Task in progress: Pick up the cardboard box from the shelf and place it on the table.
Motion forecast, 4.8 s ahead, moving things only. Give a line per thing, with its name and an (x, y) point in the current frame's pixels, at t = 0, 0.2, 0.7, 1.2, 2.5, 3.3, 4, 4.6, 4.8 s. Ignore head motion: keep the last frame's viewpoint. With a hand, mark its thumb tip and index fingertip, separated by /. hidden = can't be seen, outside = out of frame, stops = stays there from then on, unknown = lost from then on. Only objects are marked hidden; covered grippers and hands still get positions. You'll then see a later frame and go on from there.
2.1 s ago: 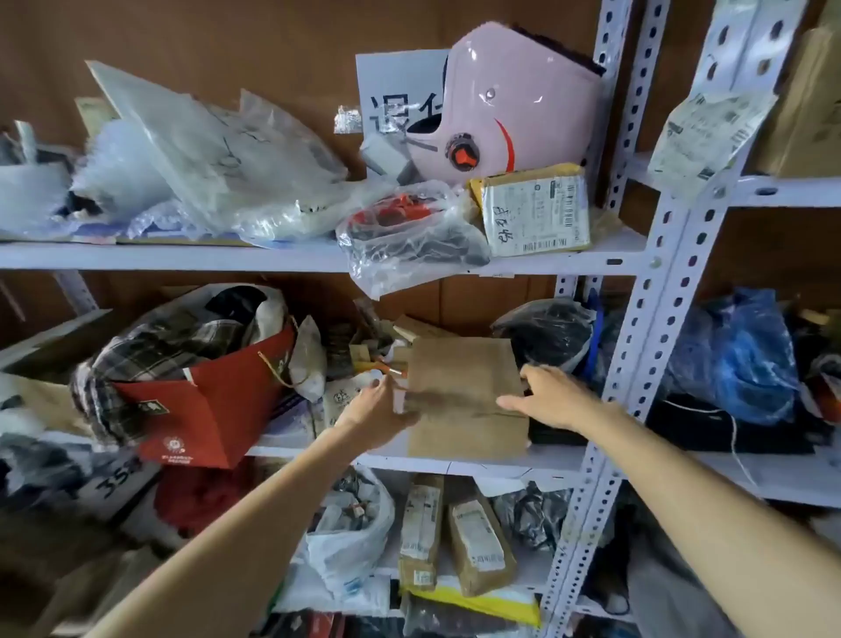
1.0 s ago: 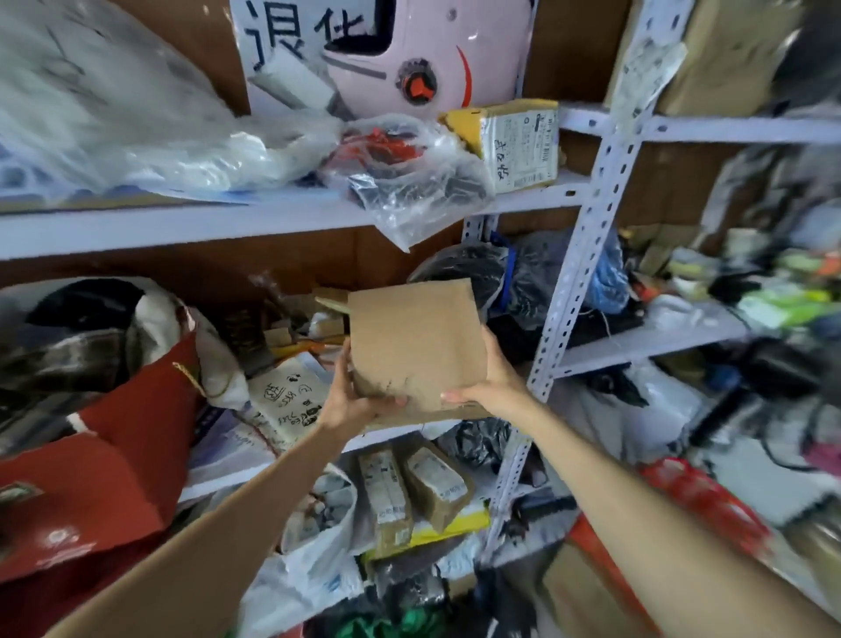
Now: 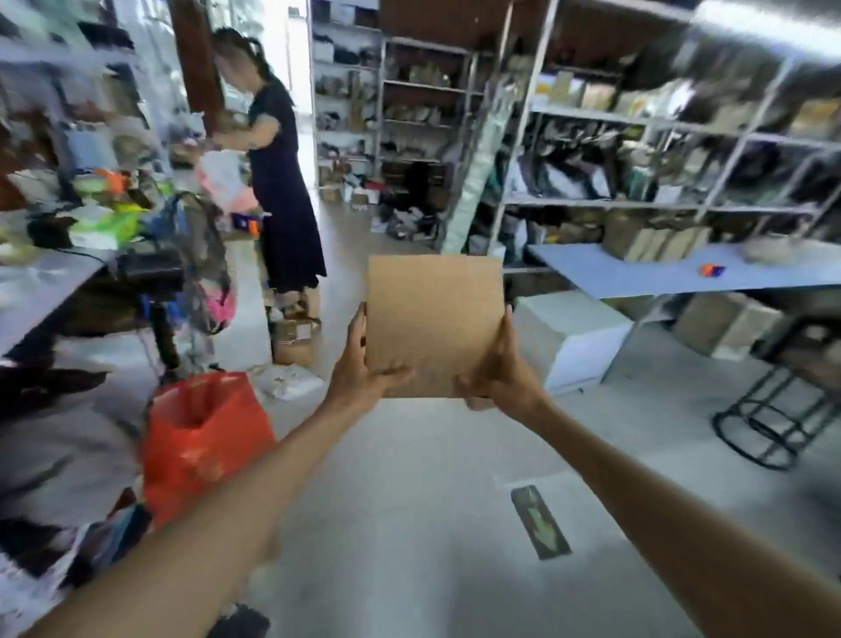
brown cardboard box: (435, 326) (518, 322) (659, 336) (701, 327) outside outside (826, 245) (768, 232) (747, 230)
left hand: (420, 376)/(368, 304) (500, 358)/(460, 292) (624, 357)/(606, 292) (666, 338)/(662, 291) outside outside (821, 251)/(796, 234) (768, 236)/(742, 223) (750, 234)/(724, 222)
right hand: (460, 382)/(513, 307) (537, 375)/(598, 314) (654, 388)/(744, 354) (690, 358)/(793, 345) outside outside (837, 254)/outside (780, 238)/(790, 226) (761, 236)/(762, 224)

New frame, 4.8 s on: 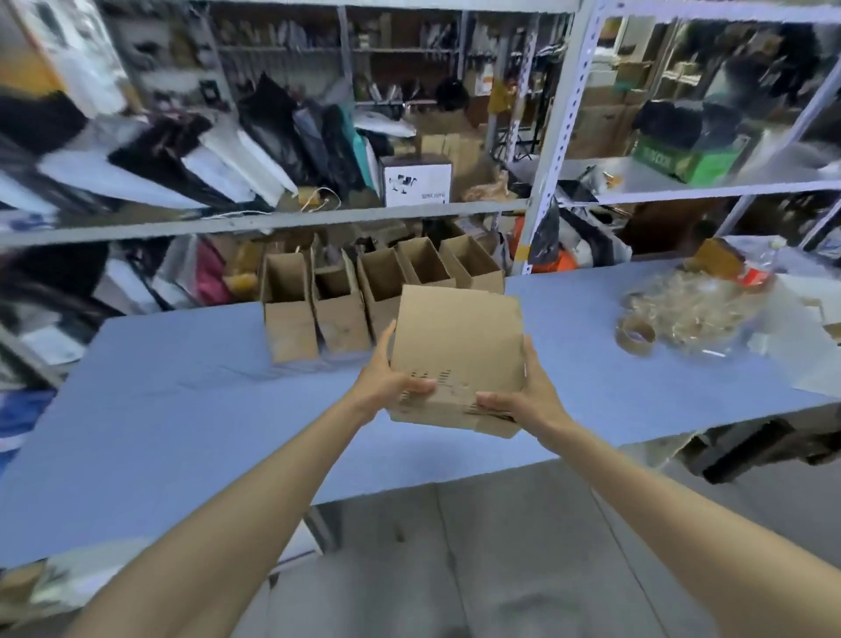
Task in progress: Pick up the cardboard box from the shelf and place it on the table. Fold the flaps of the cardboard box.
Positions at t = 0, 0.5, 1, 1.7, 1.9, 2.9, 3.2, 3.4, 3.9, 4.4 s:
brown cardboard box: (457, 358) (384, 350) (355, 367) (351, 344) (349, 345) (352, 346) (351, 348) (353, 353) (354, 358) (355, 360)
left hand: (440, 387)/(400, 322) (363, 372)/(328, 339) (341, 393)/(304, 363) (311, 332)/(313, 329) (307, 354)/(302, 333) (331, 352)/(326, 348) (327, 358)/(304, 329) (325, 355)/(315, 351) (323, 352)/(307, 348) (327, 352)/(314, 358)
right hand: (475, 397)/(510, 336) (404, 380)/(427, 325) (378, 397)/(403, 348) (393, 372)/(339, 340) (383, 358)/(371, 312) (381, 350)/(383, 343) (380, 350)/(394, 309) (384, 350)/(391, 345) (384, 347)/(398, 342) (384, 347)/(398, 351)

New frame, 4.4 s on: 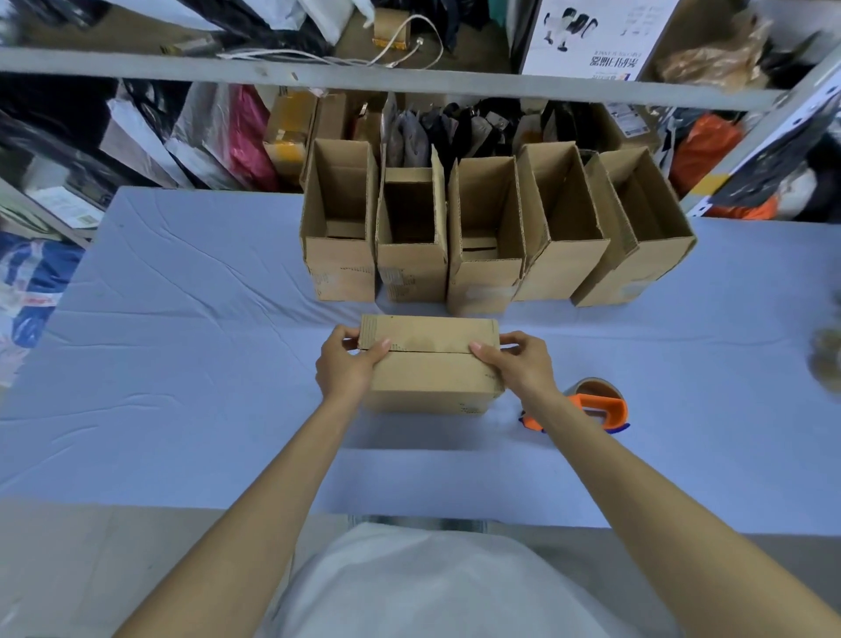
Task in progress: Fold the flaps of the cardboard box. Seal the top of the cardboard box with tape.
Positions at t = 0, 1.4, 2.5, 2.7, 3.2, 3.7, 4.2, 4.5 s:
orange and blue tape dispenser: (585, 409) (529, 320) (462, 320) (457, 320) (446, 329) (472, 353) (474, 350) (465, 351)
left hand: (389, 336)/(368, 341) (395, 343)/(371, 344) (413, 314)/(420, 317) (411, 307)/(416, 319) (377, 316)/(380, 335) (345, 351)/(337, 359) (352, 354)/(345, 361) (360, 368)/(364, 368)
right hand: (472, 343)/(489, 343) (533, 328)/(545, 301) (457, 354)/(462, 297) (449, 353)/(455, 294) (444, 358)/(448, 307) (471, 389)/(472, 330) (473, 382)/(475, 327) (463, 382)/(465, 326)

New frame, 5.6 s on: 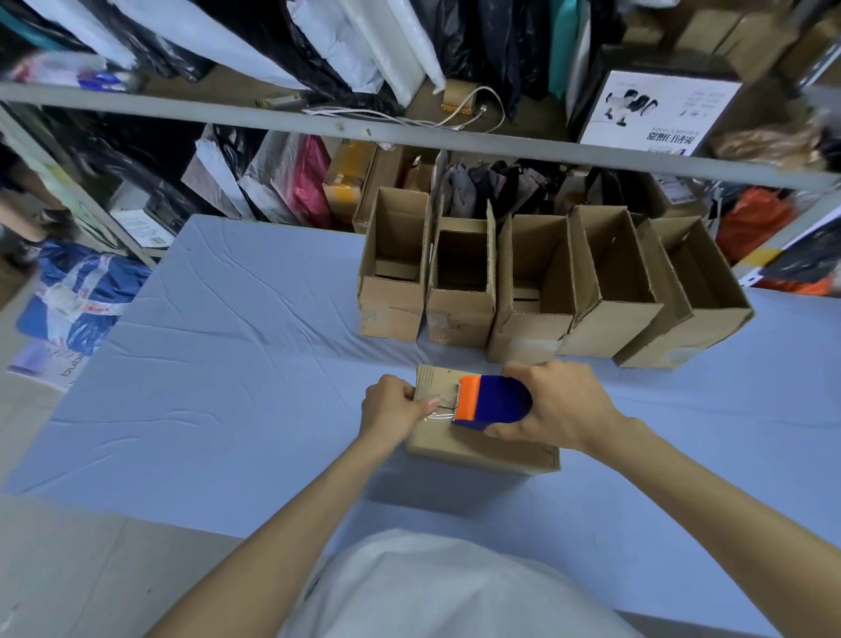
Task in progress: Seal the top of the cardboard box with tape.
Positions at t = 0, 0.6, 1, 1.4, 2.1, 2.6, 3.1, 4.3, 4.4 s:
brown cardboard box: (482, 424) (453, 416) (463, 415) (448, 412) (417, 411) (425, 410) (431, 411) (437, 418) (436, 416)
orange and blue tape dispenser: (491, 401) (471, 395) (539, 414) (520, 412) (506, 410) (558, 424) (579, 434) (524, 444) (530, 421)
left hand: (436, 399)/(418, 411) (400, 381)/(390, 396) (403, 380)/(389, 403) (401, 381)/(384, 391) (437, 397)/(443, 391) (455, 415)/(444, 392) (455, 416)/(448, 393) (478, 421)/(477, 391) (482, 417)/(500, 399)
right hand: (479, 428)/(493, 375) (461, 414)/(470, 359) (535, 438)/(540, 388) (508, 438)/(518, 384) (505, 437)/(509, 391) (557, 457)/(552, 402) (578, 469)/(569, 412) (527, 455)/(538, 432) (528, 443)/(542, 417)

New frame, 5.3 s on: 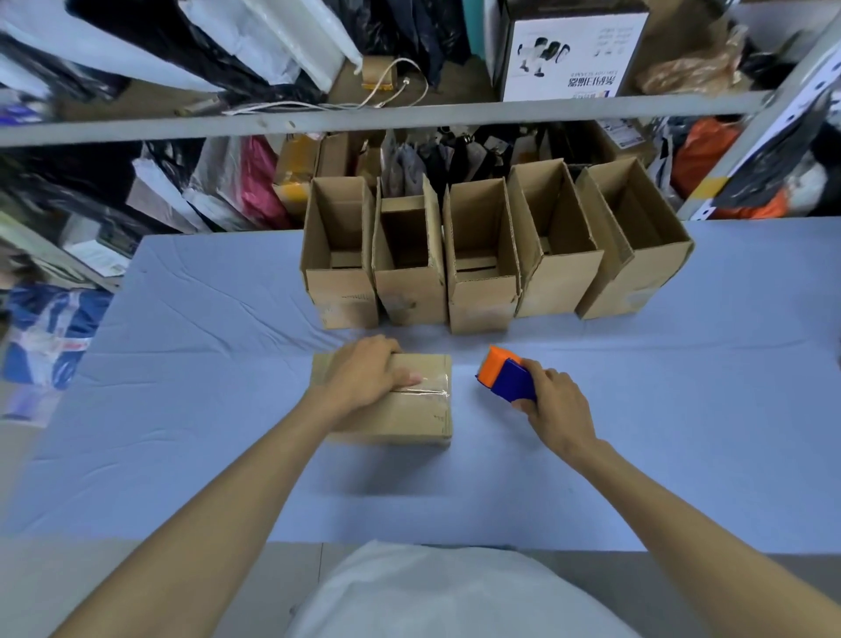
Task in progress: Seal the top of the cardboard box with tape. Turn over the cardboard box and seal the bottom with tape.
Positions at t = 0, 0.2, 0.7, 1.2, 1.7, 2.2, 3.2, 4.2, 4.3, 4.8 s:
brown cardboard box: (381, 397) (383, 393) (388, 401) (413, 416) (400, 446) (406, 452) (354, 440) stops
orange and blue tape dispenser: (510, 376) (518, 379) (536, 400) (536, 400) (536, 400) (530, 398) (481, 356) (442, 371) (441, 360) (427, 354)
left hand: (421, 370)/(398, 361) (410, 351)/(377, 352) (396, 348)/(367, 360) (418, 379)/(386, 328) (409, 398)/(378, 358) (431, 409)/(401, 353) (407, 375)/(431, 363) (406, 362)/(405, 353) (405, 356)/(405, 357) (373, 352)/(388, 362)
right hand: (520, 403)/(525, 361) (536, 404)/(534, 361) (454, 388)/(468, 375) (463, 369)/(455, 372) (438, 396)/(444, 384) (470, 392)/(489, 379) (502, 378)/(490, 360) (444, 406)/(453, 349) (446, 397)/(452, 341) (423, 387)/(435, 330)

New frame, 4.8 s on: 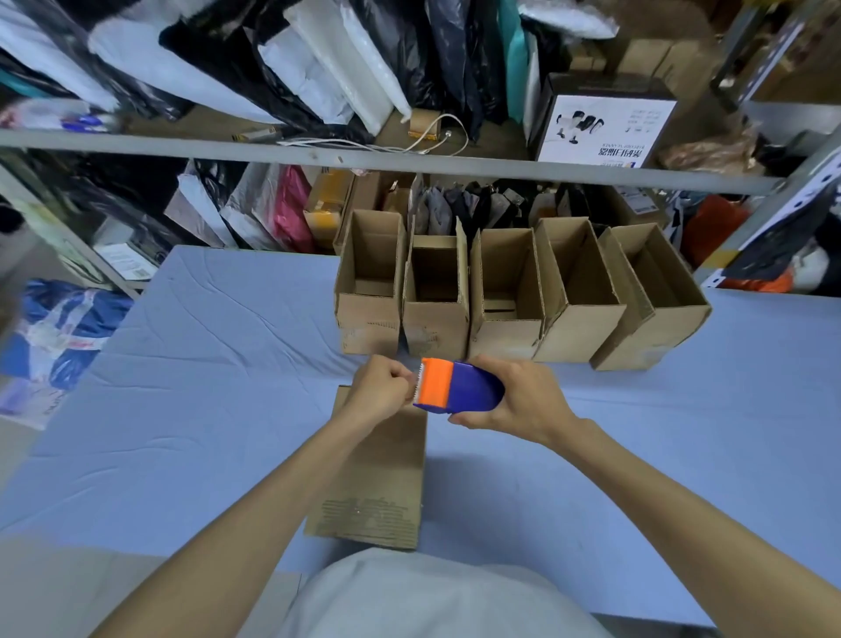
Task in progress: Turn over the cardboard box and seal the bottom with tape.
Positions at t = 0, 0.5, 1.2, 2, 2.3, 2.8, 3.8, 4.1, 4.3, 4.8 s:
brown cardboard box: (371, 468) (371, 468) (378, 464) (378, 463) (378, 464) (394, 450) (369, 453) (373, 450) stops
orange and blue tape dispenser: (459, 387) (507, 390) (505, 387) (500, 392) (499, 392) (502, 388) (455, 385) (478, 398) (518, 419) (473, 409)
left hand: (399, 381)/(414, 392) (409, 382)/(408, 388) (416, 381)/(412, 383) (417, 383)/(403, 381) (416, 387)/(391, 369) (445, 400)/(387, 363) (437, 430)/(399, 369) stops
right hand: (449, 420)/(463, 365) (499, 415)/(510, 371) (499, 411)/(510, 370) (493, 417)/(505, 372) (492, 415)/(504, 371) (494, 413)/(506, 369) (434, 401)/(460, 359) (464, 420)/(485, 376) (503, 437)/(521, 402) (463, 428)/(487, 391)

